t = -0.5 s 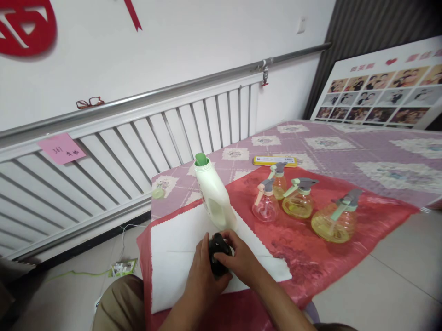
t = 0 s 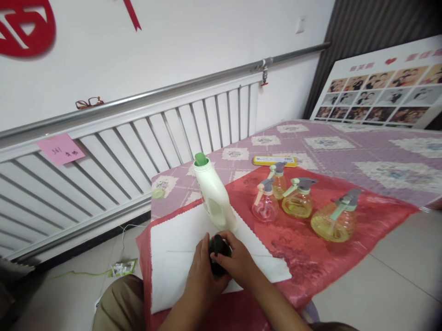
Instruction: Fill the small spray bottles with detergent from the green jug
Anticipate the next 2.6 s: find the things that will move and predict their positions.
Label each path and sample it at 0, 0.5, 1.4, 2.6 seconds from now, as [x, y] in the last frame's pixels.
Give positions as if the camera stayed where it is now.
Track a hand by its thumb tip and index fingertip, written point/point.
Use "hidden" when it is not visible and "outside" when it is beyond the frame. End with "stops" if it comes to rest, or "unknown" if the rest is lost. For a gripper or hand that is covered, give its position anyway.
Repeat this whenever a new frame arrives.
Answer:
dark green pump bottle: [219, 257] [214, 254] [227, 255] [303, 227]
left hand: [224, 271]/[207, 234] [224, 268]/[199, 233] [229, 268]/[205, 232] [181, 284]/[182, 265]
right hand: [214, 254]/[215, 242] [214, 269]/[212, 231] [233, 289]/[226, 234] [289, 233]/[318, 219]

